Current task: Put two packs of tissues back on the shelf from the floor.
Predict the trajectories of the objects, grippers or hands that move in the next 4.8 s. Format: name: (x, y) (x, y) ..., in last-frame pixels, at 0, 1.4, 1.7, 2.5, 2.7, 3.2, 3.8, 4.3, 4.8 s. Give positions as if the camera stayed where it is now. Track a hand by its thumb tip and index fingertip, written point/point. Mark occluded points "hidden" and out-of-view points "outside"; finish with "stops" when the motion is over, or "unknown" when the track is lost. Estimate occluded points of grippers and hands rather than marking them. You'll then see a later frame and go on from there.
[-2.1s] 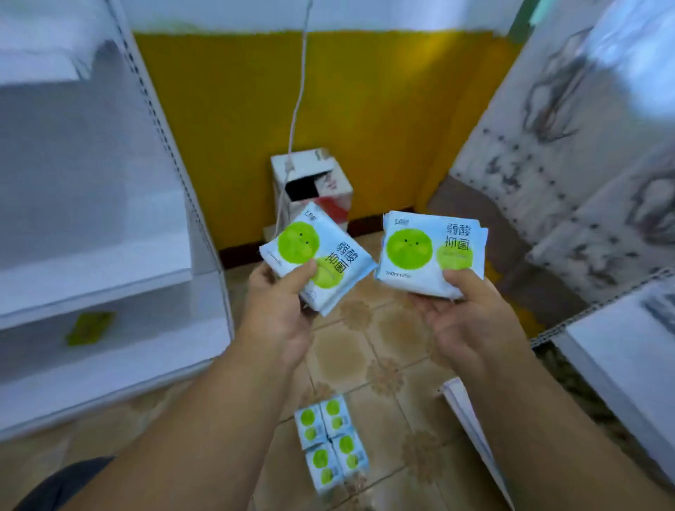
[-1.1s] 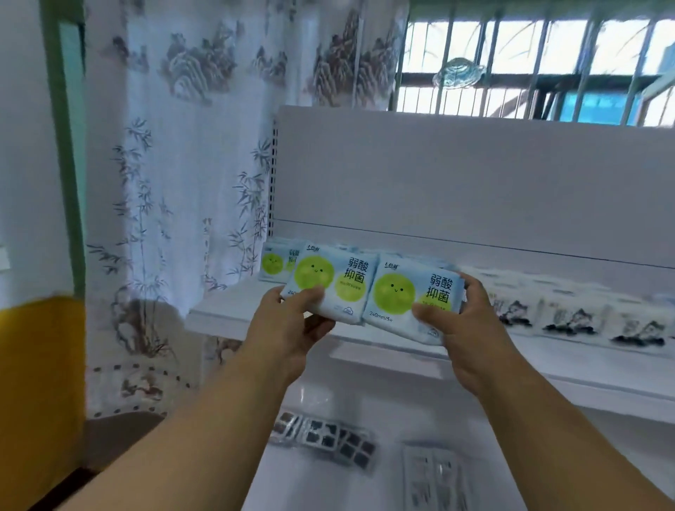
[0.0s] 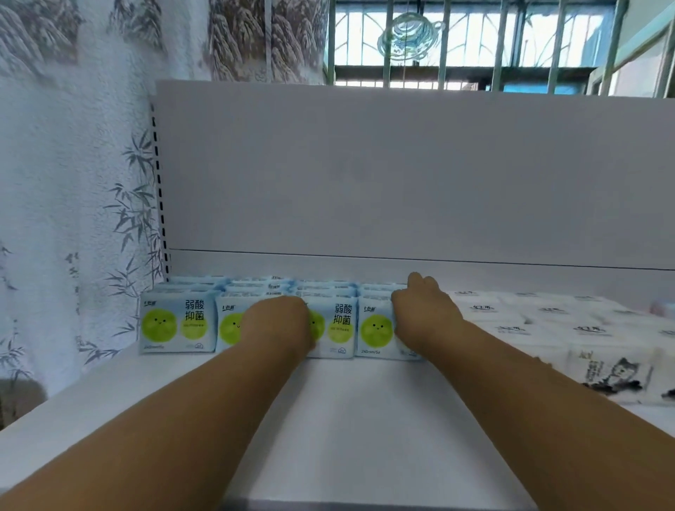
blue tissue pack with green circles: hidden hidden hidden hidden hidden hidden hidden (11, 412) (143, 346)
blue tissue pack with green circles: hidden hidden hidden outside hidden hidden hidden (190, 405) (234, 326)

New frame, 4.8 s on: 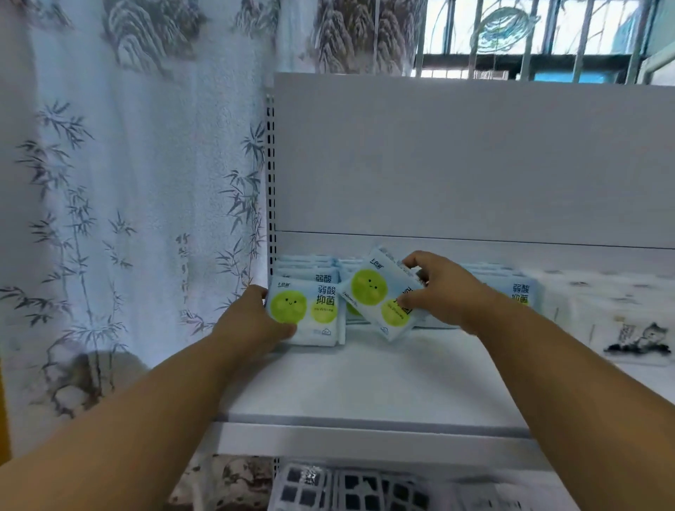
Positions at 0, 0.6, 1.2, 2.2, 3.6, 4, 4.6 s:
blue tissue pack with green circles: (382, 294) (377, 312) (361, 304) hidden hidden (365, 302) (365, 302)
left hand: (295, 329)/(275, 297) (282, 323)/(264, 295) (299, 325)/(270, 292) unknown
right hand: (399, 303)/(397, 275) (390, 297)/(380, 279) (361, 300)/(361, 266) unknown

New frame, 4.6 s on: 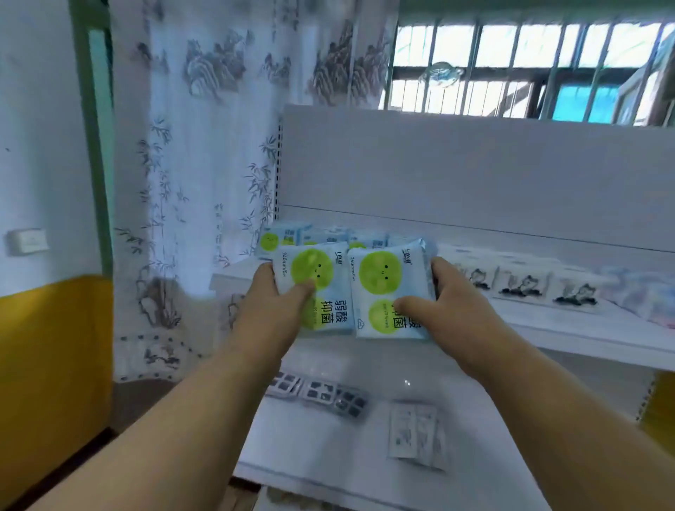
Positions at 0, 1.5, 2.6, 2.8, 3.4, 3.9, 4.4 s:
blue tissue pack with green circles: (314, 287) (366, 253) stops
blue tissue pack with green circles: (390, 291) (404, 253) hidden hidden hidden hidden hidden
left hand: (315, 275)/(300, 268) (362, 257)/(349, 253) (108, 462)/(96, 444) outside outside outside outside
right hand: (393, 303)/(401, 276) (408, 246)/(402, 233) (137, 449)/(144, 412) outside outside outside outside

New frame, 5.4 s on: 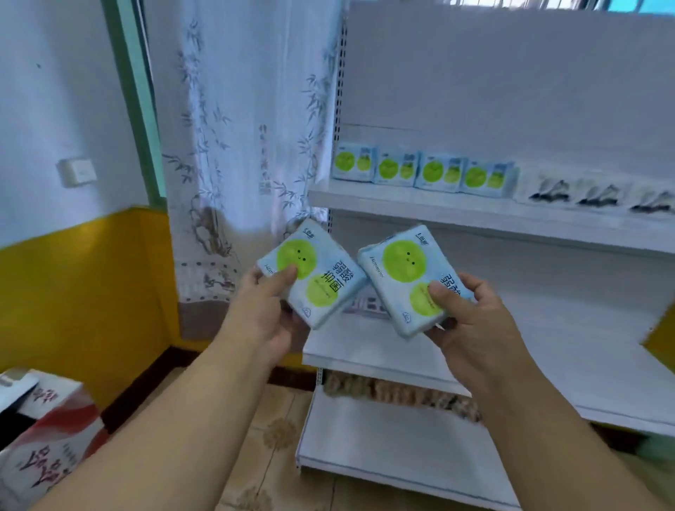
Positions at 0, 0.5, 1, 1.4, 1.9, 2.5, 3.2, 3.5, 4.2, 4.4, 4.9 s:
blue tissue pack with green circles: (313, 272) (392, 185) (367, 156) (354, 164) stops
blue tissue pack with green circles: (415, 279) (505, 212) (420, 158) (398, 165) stops
blue tissue pack with green circles: outside outside outside outside outside outside outside outside outside outside (329, 309)
blue tissue pack with green circles: outside outside outside outside outside outside outside outside outside (320, 486) (413, 323)
left hand: (298, 269)/(287, 258) (379, 186)/(378, 189) (359, 157)/(349, 150) (347, 165)/(334, 162) (365, 169)/(348, 154) (336, 275)/(324, 254) outside outside outside outside (312, 300)/(343, 313)
right hand: (428, 289)/(443, 274) (516, 207)/(534, 188) (425, 157)/(434, 144) (406, 160)/(410, 150) (399, 159)/(402, 139) (348, 263)/(345, 233) outside outside outside outside/(330, 461) (415, 309)/(420, 306)

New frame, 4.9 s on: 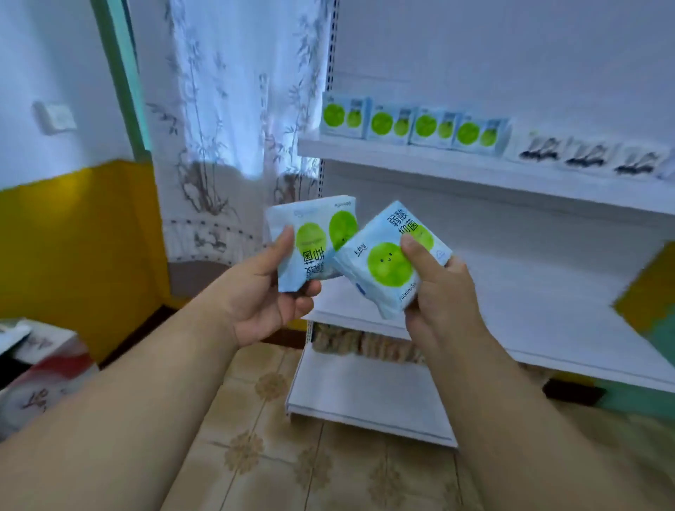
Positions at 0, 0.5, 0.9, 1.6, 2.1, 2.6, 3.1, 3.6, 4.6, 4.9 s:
blue tissue pack with green circles: (389, 123) (389, 123) (389, 123) (389, 123) (389, 123) (389, 123) (393, 114) (388, 112) (359, 98) (359, 98)
blue tissue pack with green circles: (312, 240) (453, 147) (457, 117) (441, 116) (436, 126) (437, 127) (432, 123) (440, 119) stops
blue tissue pack with green circles: (392, 258) (530, 158) (519, 125) (511, 121) (477, 137) (480, 136) (485, 138) stops
left hand: (294, 227)/(325, 245) (472, 175)/(455, 167) (454, 105)/(452, 100) (440, 116)/(457, 86) (439, 115)/(455, 94) (451, 127)/(464, 92) (399, 119)/(394, 82) (363, 119)/(348, 84) (327, 69)/(348, 87) (326, 69)/(346, 86)
right hand: (394, 240)/(401, 244) (557, 139)/(546, 160) (533, 120)/(527, 137) (513, 120)/(537, 94) (481, 124)/(492, 110) (470, 116)/(490, 103) (409, 121)/(421, 86) (362, 119)/(369, 93) (330, 71)/(345, 82) (329, 67)/(342, 92)

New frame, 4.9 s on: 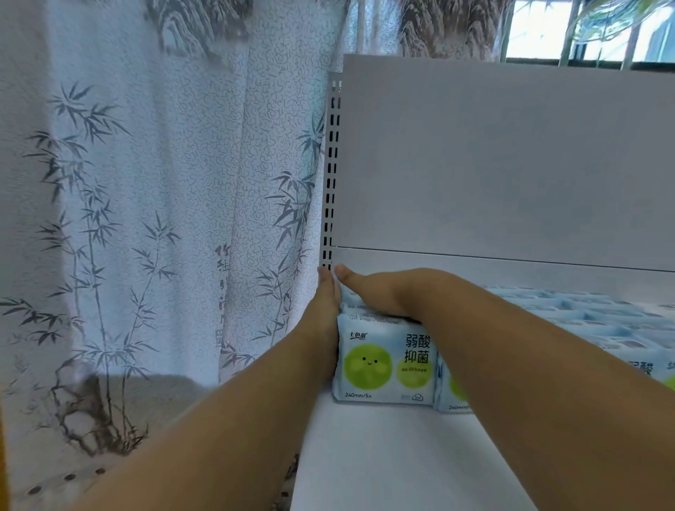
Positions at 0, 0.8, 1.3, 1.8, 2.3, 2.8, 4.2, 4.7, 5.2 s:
blue tissue pack with green circles: (386, 359) (379, 359) (380, 360) (374, 354) (379, 352) (386, 354) (436, 351) stops
blue tissue pack with green circles: (460, 386) (460, 386) (460, 386) (460, 386) (460, 386) (460, 386) (509, 368) (520, 377) (511, 382)
left hand: (327, 264)/(369, 291) (320, 258)/(355, 282) (337, 259)/(370, 278) (330, 262)/(369, 291) (313, 265)/(355, 288) (323, 266)/(371, 280) (462, 384)/(446, 287) (476, 380)/(461, 299) (550, 403)/(533, 309)
right hand: (335, 263)/(355, 290) (331, 259)/(336, 293) (332, 260)/(352, 276) (368, 386)/(348, 287) (335, 296)/(348, 294) (341, 268)/(353, 271) (477, 375)/(460, 302) (498, 391)/(467, 287) (575, 413)/(529, 314)

